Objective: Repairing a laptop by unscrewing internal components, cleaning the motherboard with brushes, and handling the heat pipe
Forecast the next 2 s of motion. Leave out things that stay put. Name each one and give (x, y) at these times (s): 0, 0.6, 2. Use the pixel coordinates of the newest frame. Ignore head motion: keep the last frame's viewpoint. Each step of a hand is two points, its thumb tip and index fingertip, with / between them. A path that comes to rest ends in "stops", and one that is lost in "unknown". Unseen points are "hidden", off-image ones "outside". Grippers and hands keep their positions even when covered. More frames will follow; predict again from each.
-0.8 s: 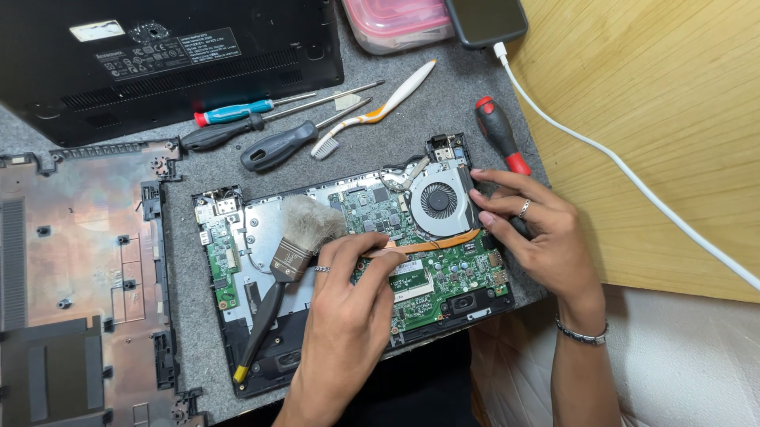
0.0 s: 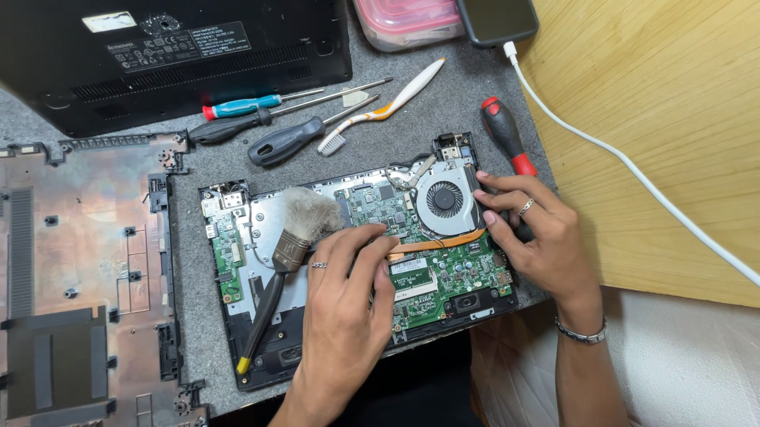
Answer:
left hand: (381, 259)/(392, 238) (385, 260)/(394, 248) (370, 262)/(380, 249)

